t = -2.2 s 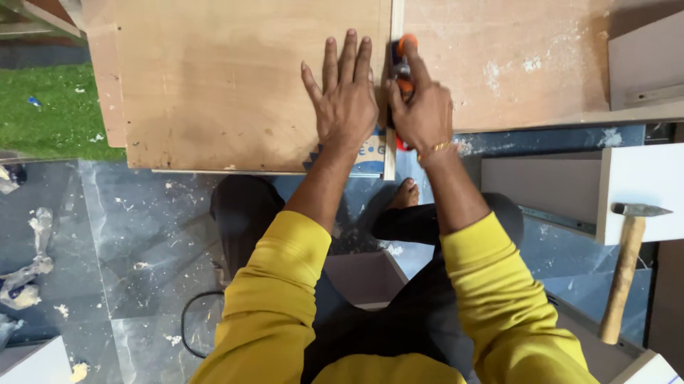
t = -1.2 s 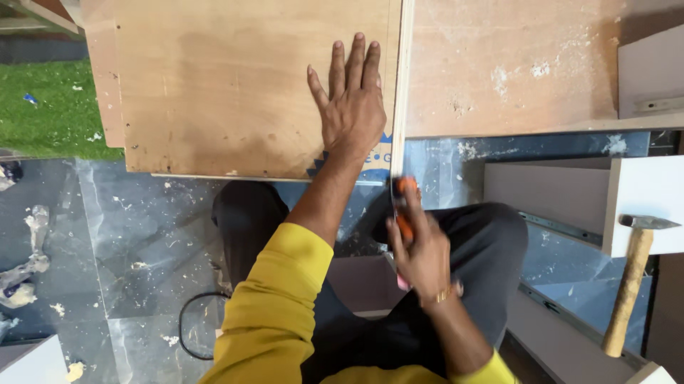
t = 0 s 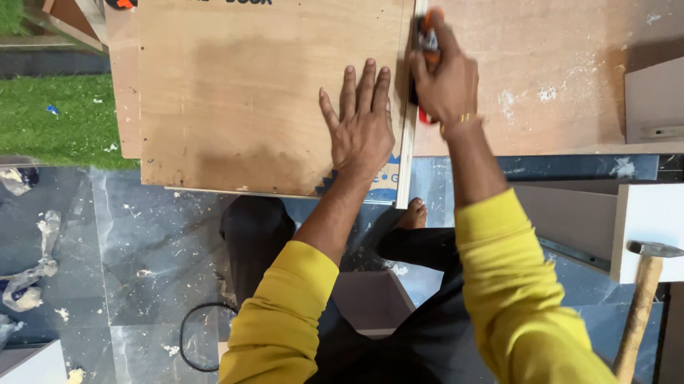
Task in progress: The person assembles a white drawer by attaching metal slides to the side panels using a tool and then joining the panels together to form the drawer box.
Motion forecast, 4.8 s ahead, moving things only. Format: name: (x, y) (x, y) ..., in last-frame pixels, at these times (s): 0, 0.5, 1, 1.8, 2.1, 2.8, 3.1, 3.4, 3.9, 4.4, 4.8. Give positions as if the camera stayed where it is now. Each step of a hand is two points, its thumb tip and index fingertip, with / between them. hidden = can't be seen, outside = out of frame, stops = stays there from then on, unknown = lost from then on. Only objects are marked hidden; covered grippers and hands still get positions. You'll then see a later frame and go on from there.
orange and black hand plane: (427, 62) (410, 245) (421, 138) (439, 53) (421, 243) (427, 156) (427, 119) (448, 13) (427, 212) outside (583, 269)
white drawer with printed plywood bottom: (278, 85) (278, 85) (278, 85) (278, 85) (278, 85) (278, 85) (278, 85) (278, 85) (278, 85) (278, 85) (265, 68)
right hand: (411, 59)/(435, 16) (398, 230)/(419, 194) (411, 140)/(434, 104) (433, 52)/(451, 18) (409, 234)/(428, 199) (413, 157)/(435, 115) (411, 122)/(435, 80) (435, 13)/outside (416, 208)/(435, 174) outside (567, 262)/(591, 225)

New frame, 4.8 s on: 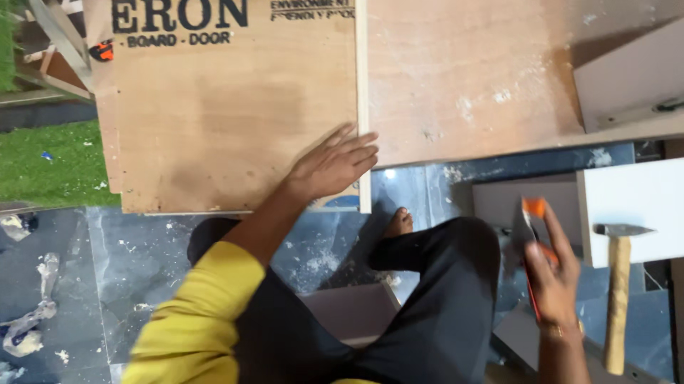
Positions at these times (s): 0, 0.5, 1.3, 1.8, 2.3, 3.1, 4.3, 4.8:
orange and black hand plane: (534, 247) (568, 354) (680, 242) (676, 250) (681, 267) stops
white drawer with printed plywood bottom: (240, 101) (227, 76) (238, 88) (238, 87) (239, 69) (240, 75) (244, 33) (244, 33)
left hand: (360, 170)/(374, 159) (326, 138)/(354, 122) (342, 233)/(374, 215) (292, 245)/(302, 214) (183, 187)/(135, 182) (156, 184)/(116, 188) outside outside
right hand: (527, 245)/(545, 209) (572, 351)/(602, 326) (677, 235)/outside (672, 243)/outside (432, 209)/(443, 187) (344, 227)/(382, 174) (446, 138)/(448, 131) (426, 148)/(430, 136)

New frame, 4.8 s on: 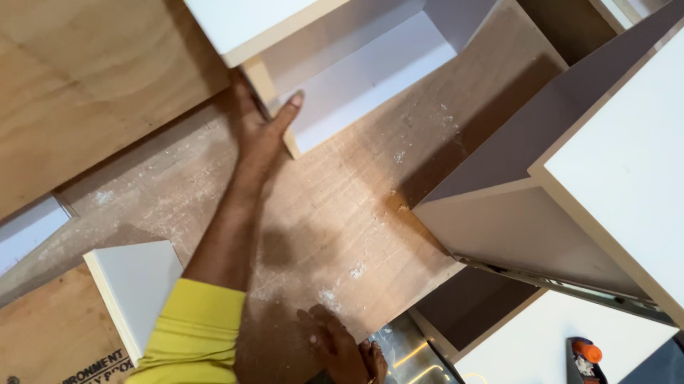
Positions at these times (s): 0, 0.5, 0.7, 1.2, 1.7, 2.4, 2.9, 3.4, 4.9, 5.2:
white drawer with printed plywood bottom: (91, 325) (91, 325) (91, 325) (91, 325) (91, 325) (91, 325) (91, 325) (130, 352) (183, 316) (147, 332)
white drawer with metal slides: (347, 53) (397, 54) (391, 73) (348, 91) stops
white drawer with metal slides: (566, 181) (566, 181) (566, 181) (559, 172) (461, 135) (475, 104) (467, 127) stops
left hand: (301, 98)/(237, 77) (361, 55)/(318, 11) (382, 66)/(337, 26) (490, 122)/(481, 139) (374, 102)/(342, 77) (494, 90)/(463, 36) outside outside outside outside
right hand: (314, 337)/(315, 316) (320, 339)/(322, 321) (366, 314)/(373, 302) (469, 247)/(509, 232) (395, 215)/(475, 184) (422, 133)/(484, 111) (339, 331)/(366, 282) outside outside outside

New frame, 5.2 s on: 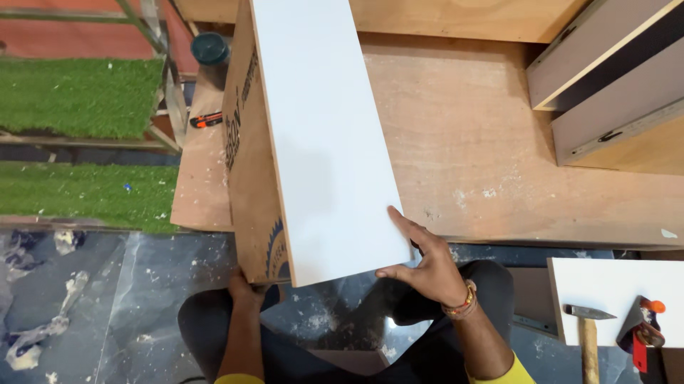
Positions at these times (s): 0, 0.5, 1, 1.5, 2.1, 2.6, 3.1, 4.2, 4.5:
white drawer with printed plywood bottom: (315, 149) (304, 150) (392, 181) (456, 164) (439, 134) (500, 148) (650, 180) outside (665, 200)
left hand: (238, 263)/(254, 256) (236, 265)/(245, 253) (279, 230)/(292, 226) (344, 197)/(354, 189) (342, 153)/(348, 150) (380, 144)/(380, 142) (497, 165)/(475, 156) (375, 244)/(369, 224) (437, 256)/(432, 228)
right hand: (380, 280)/(393, 212) (362, 179)/(343, 173) (414, 262)/(409, 229) (426, 227)/(425, 202) (482, 144)/(450, 136) (546, 160)/(530, 153) outside outside (648, 275)/(669, 273)

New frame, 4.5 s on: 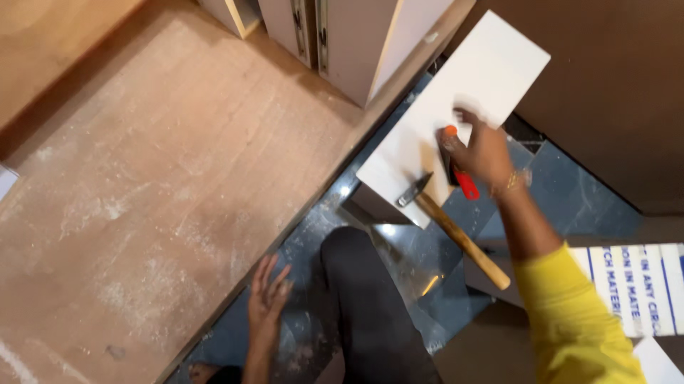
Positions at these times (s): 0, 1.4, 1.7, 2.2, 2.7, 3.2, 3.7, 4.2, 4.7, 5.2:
orange and black hand plane: (456, 160) (456, 160) (456, 160) (455, 149) (619, 281) outside outside hidden hidden hidden
hammer with wooden handle: (454, 233) (615, 315) (631, 354) (618, 324) stops
white drawer with metal slides: (454, 119) (454, 119) (454, 119) (454, 119) (454, 119) (454, 119) (454, 119) (454, 119) (477, 114) (487, 131)
left hand: (286, 285)/(266, 257) (253, 344)/(231, 322) (251, 351)/(229, 329) (236, 364)/(206, 344) (258, 340)/(238, 318) (267, 324)/(253, 302) (256, 326)/(240, 304) (323, 208)/(314, 191) (394, 166)/(378, 148) (427, 191)/(415, 172)
right hand: (442, 135)/(457, 113) (602, 334)/(618, 326) (578, 290)/(605, 284) (447, 161)/(468, 146) (591, 283)/(627, 280) outside outside (445, 190)/(444, 196) (449, 194)/(450, 201) (485, 180)/(506, 176)

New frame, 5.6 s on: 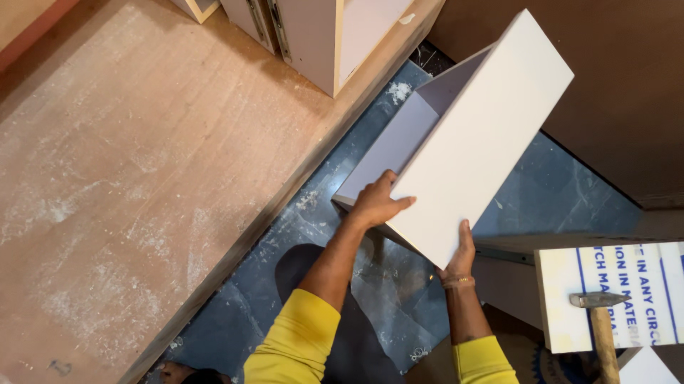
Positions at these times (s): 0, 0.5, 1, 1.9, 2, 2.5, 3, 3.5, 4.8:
white drawer with metal slides: (460, 147) (460, 176) (446, 197) (387, 377) outside outside outside outside outside
left hand: (414, 201)/(396, 181) (438, 232)/(418, 213) (444, 254)/(429, 234) (175, 270)/(209, 250) (138, 298)/(186, 273) outside outside outside outside
right hand: (467, 223)/(450, 213) (443, 253)/(484, 215) (435, 214)/(447, 220) (551, 227)/(520, 261) (530, 220)/(499, 258) (264, 274)/(288, 303) outside (55, 332)/(124, 324) (162, 285)/(129, 245)

